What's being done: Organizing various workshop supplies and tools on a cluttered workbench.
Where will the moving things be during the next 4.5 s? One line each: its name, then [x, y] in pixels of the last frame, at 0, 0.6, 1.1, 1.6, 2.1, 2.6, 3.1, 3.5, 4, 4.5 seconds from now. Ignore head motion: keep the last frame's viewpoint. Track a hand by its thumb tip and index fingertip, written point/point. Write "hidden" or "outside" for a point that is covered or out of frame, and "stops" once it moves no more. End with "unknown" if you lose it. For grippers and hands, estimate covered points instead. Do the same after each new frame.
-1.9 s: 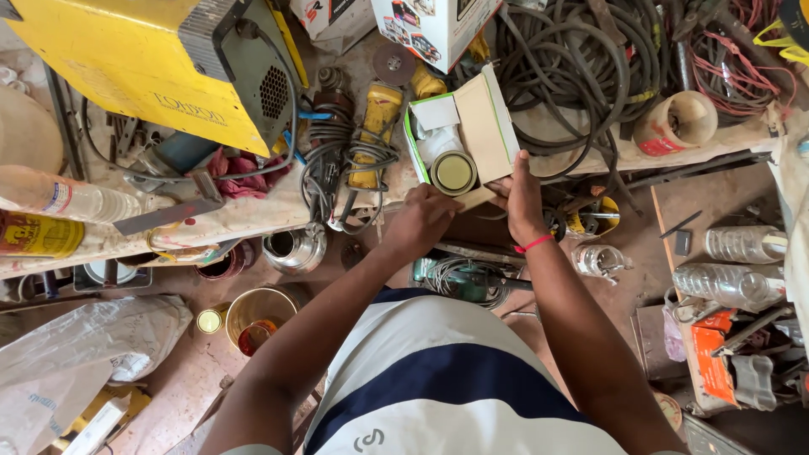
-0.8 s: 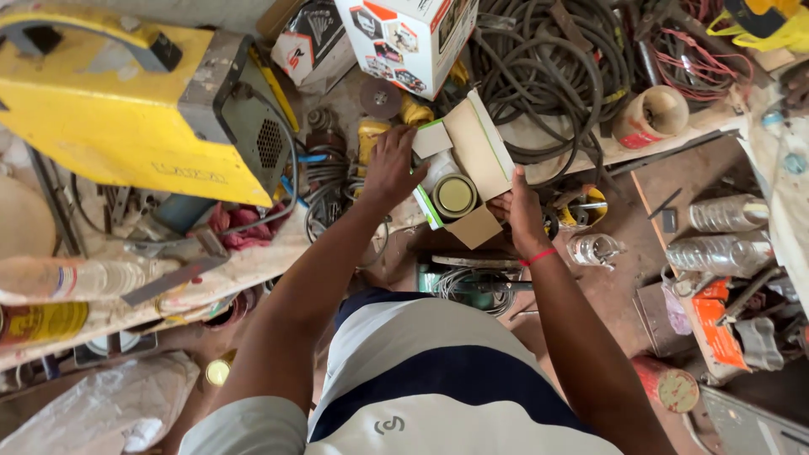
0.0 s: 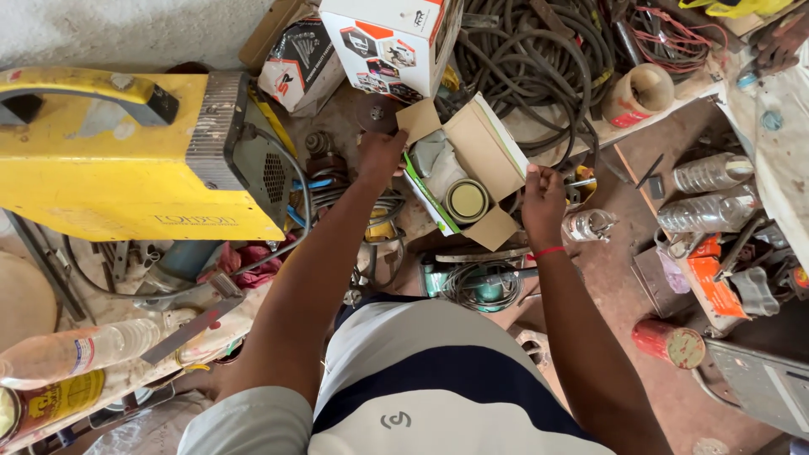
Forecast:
left hand: [406, 132]/[402, 149] [403, 138]/[399, 155] [404, 175]/[395, 170] [387, 211]/[386, 202] [437, 210]/[420, 171] [433, 207]/[412, 177] stops
right hand: [530, 168]/[533, 174] [519, 168]/[533, 160] [436, 183]/[436, 158] [432, 173]/[438, 173] [436, 166]/[443, 162] [438, 160]/[442, 156] [435, 195]/[445, 159] [443, 181]/[449, 170] [441, 180]/[448, 157] [441, 175]/[445, 156]

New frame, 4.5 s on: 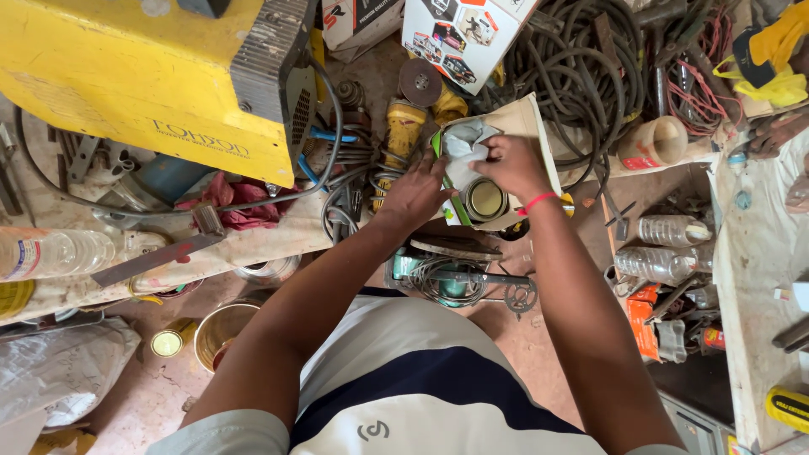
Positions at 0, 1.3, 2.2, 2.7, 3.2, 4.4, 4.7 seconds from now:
left hand: [456, 195]/[443, 155] [454, 196]/[444, 162] [459, 195]/[449, 160] [460, 143]/[466, 125] [456, 144]/[463, 135] [455, 142]/[440, 131] [456, 145]/[445, 134]
right hand: [473, 166]/[481, 147] [461, 143]/[467, 129] [519, 169]/[514, 152] [506, 211]/[542, 183] [511, 216]/[541, 177] [486, 224]/[490, 208] [487, 223]/[491, 209]

